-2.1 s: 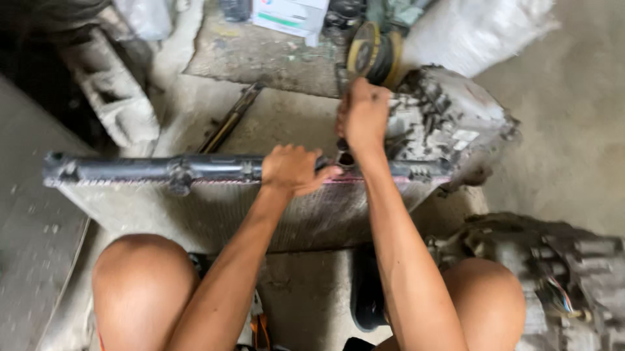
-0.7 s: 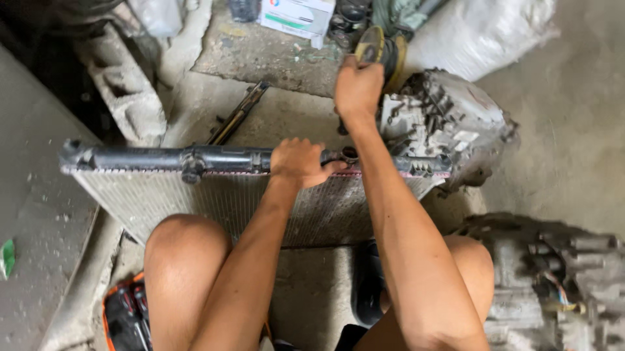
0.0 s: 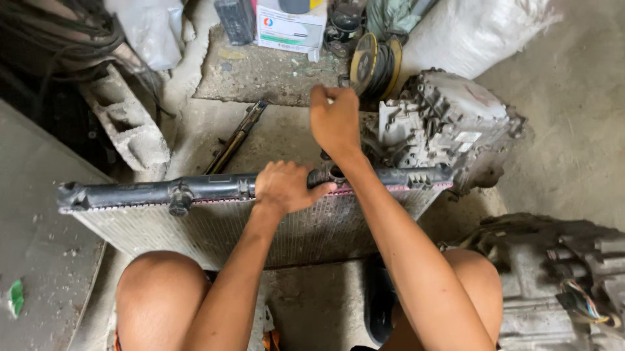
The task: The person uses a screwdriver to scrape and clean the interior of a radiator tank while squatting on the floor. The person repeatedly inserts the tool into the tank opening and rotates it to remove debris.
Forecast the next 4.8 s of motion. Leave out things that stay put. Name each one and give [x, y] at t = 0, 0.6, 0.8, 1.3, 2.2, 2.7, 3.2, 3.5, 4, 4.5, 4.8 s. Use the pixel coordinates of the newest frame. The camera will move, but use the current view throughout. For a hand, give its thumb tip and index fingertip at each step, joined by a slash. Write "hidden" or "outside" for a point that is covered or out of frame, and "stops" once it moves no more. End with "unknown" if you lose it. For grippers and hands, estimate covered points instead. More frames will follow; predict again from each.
screwdriver with black and red handle: [327, 148] [326, 148] [325, 147] [323, 150] [327, 156] [324, 158] [323, 150] [322, 149] [329, 161] [340, 171] [336, 160]
right hand: [319, 83]/[321, 97] [318, 83]/[315, 108] [317, 81]/[314, 110] [320, 96]/[318, 125] [319, 99]/[312, 124] [314, 102]/[309, 126] [314, 95]/[310, 122] [312, 89]/[308, 119] [323, 106]/[320, 138] [349, 132]/[339, 159] [344, 110]/[334, 139]

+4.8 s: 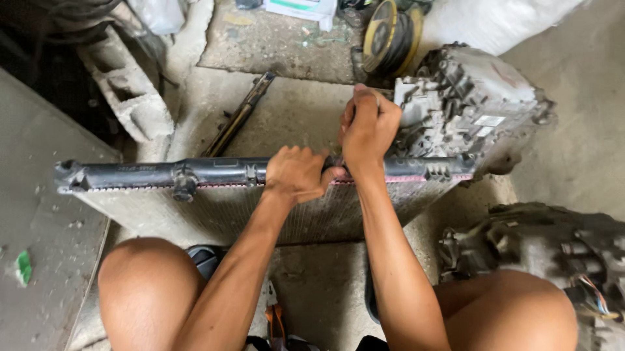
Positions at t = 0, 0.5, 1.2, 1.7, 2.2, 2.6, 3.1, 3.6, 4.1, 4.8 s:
screwdriver with black and red handle: [350, 141] [344, 130] [352, 134] [349, 143] [346, 136] [353, 147] [360, 147] [347, 137] [338, 119] [350, 127]
left hand: [340, 170]/[321, 156] [342, 160]/[318, 160] [346, 170]/[325, 149] [345, 169]/[320, 161] [343, 163]/[323, 154] [345, 169]/[321, 156] [345, 171]/[319, 155] [335, 163]/[314, 158] [338, 152]/[318, 159] [344, 154]/[320, 156]
right hand: [362, 86]/[349, 117] [361, 57]/[349, 92] [372, 67]/[362, 100] [367, 79]/[357, 109] [363, 62]/[352, 99] [375, 87]/[363, 118] [392, 103]/[374, 129] [362, 72]/[348, 97] [349, 46]/[340, 80] [381, 55]/[365, 90]

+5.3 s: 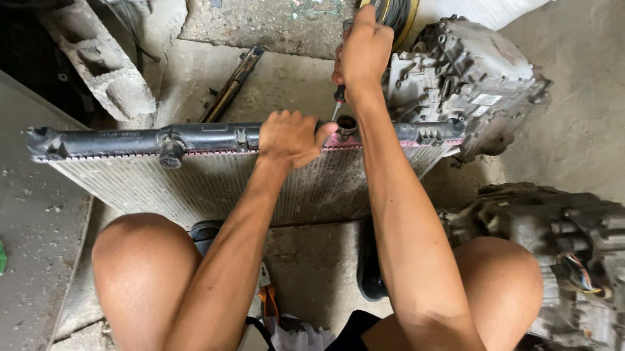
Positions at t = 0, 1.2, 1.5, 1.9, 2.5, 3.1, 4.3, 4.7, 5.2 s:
car radiator with black plastic tank: [254, 170] [255, 167] [259, 167] [265, 164] [249, 164] [252, 159] [259, 164] stops
screwdriver with black and red handle: [341, 92] [342, 98] [353, 107] [368, 105] [369, 125] [366, 134] [346, 160] [340, 151] [341, 143]
left hand: [334, 125]/[309, 132] [340, 130]/[311, 127] [329, 111]/[310, 122] [316, 112]/[304, 115] [312, 104]/[296, 103] [309, 102]/[298, 93] [334, 101]/[302, 104] [337, 98]/[302, 108] [338, 92]/[310, 98]
right hand: [371, 5]/[353, 47] [359, 15]/[348, 57] [388, 41]/[368, 75] [423, 39]/[399, 68] [418, 78]/[396, 93] [370, 98]/[391, 96] [360, 167]/[380, 180] [365, 140]/[348, 153] [376, 123]/[363, 158]

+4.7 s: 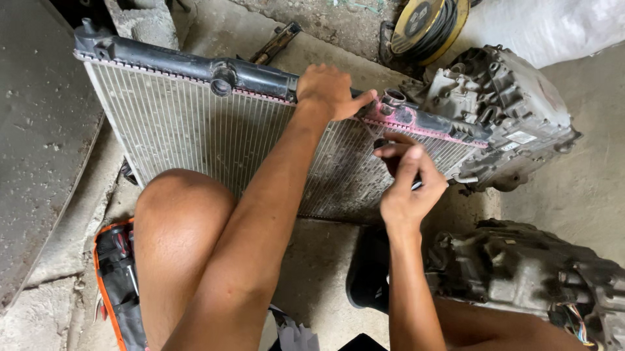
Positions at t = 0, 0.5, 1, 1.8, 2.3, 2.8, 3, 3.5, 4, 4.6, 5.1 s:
screwdriver with black and red handle: [385, 150] [388, 142] [391, 139] [393, 132] [396, 130] [395, 128] [395, 127] [396, 126] [397, 124] [398, 121] [402, 116]
left hand: [377, 96]/[335, 97] [379, 90]/[345, 89] [382, 93]/[342, 104] [380, 93]/[344, 104] [380, 92]/[345, 100] [378, 90]/[342, 105] [377, 88]/[341, 104] [372, 85]/[341, 103] [372, 85]/[338, 108] stops
right hand: [417, 145]/[391, 154] [435, 130]/[405, 163] [443, 118]/[415, 156] [452, 99]/[423, 140] [457, 94]/[432, 134] [455, 88]/[434, 128] [456, 89]/[437, 125] [454, 82]/[431, 125] [454, 77]/[431, 120] [455, 75]/[436, 113] [456, 68]/[438, 108]

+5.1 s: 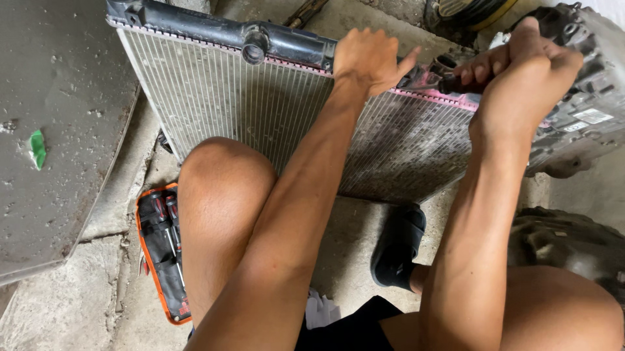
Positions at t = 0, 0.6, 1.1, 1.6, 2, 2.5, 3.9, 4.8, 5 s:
car radiator with black plastic tank: [309, 116] [309, 114] [311, 115] [311, 116] [308, 112] [315, 112] [320, 131] stops
screwdriver with black and red handle: [453, 84] [439, 105] [447, 91] [492, 71] [495, 132] [540, 144] [530, 125] [511, 87] [499, 83]
left hand: [416, 47]/[375, 75] [414, 51]/[378, 60] [410, 52]/[370, 77] [413, 55]/[378, 67] [407, 52]/[361, 74] [412, 70]/[374, 57] [425, 141]/[397, 108] [424, 139]/[396, 109] [426, 138]/[399, 103]
right hand: [530, 24]/[499, 74] [504, 72]/[465, 119] [526, 33]/[493, 90] outside/[565, 21] [550, 90]/[562, 86] [569, 116]/[597, 102] outside/[565, 117] outside/[560, 41] [602, 1]/[549, 38]

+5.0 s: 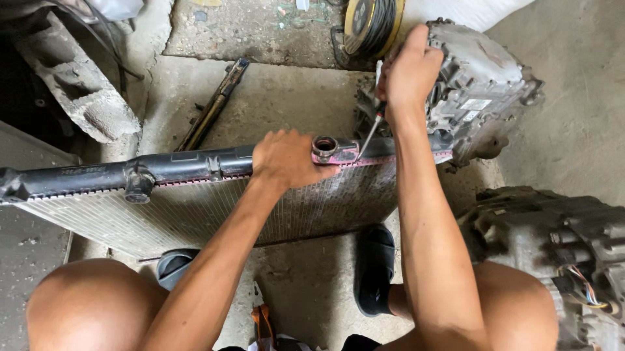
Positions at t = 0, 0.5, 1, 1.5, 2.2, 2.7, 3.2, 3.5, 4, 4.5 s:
screwdriver with black and red handle: [381, 109] [400, 92] [392, 121] [379, 121] [373, 106] [371, 113] [375, 118] [371, 114] [367, 108] [371, 112]
left hand: [339, 172]/[311, 148] [335, 172]/[312, 145] [327, 168]/[306, 147] [326, 169]/[308, 142] [330, 176]/[309, 148] [333, 186]/[314, 143] [329, 178]/[308, 146] [328, 179]/[312, 139] [329, 180]/[309, 148] [342, 169]/[311, 141]
right hand: [422, 31]/[400, 66] [417, 2]/[405, 37] [424, 53]/[414, 93] [401, 45]/[394, 86] [386, 19]/[380, 55] [366, 45]/[368, 66] [389, 34]/[385, 70] [384, 29]/[378, 64] [377, 25]/[370, 57] [379, 31]/[375, 62]

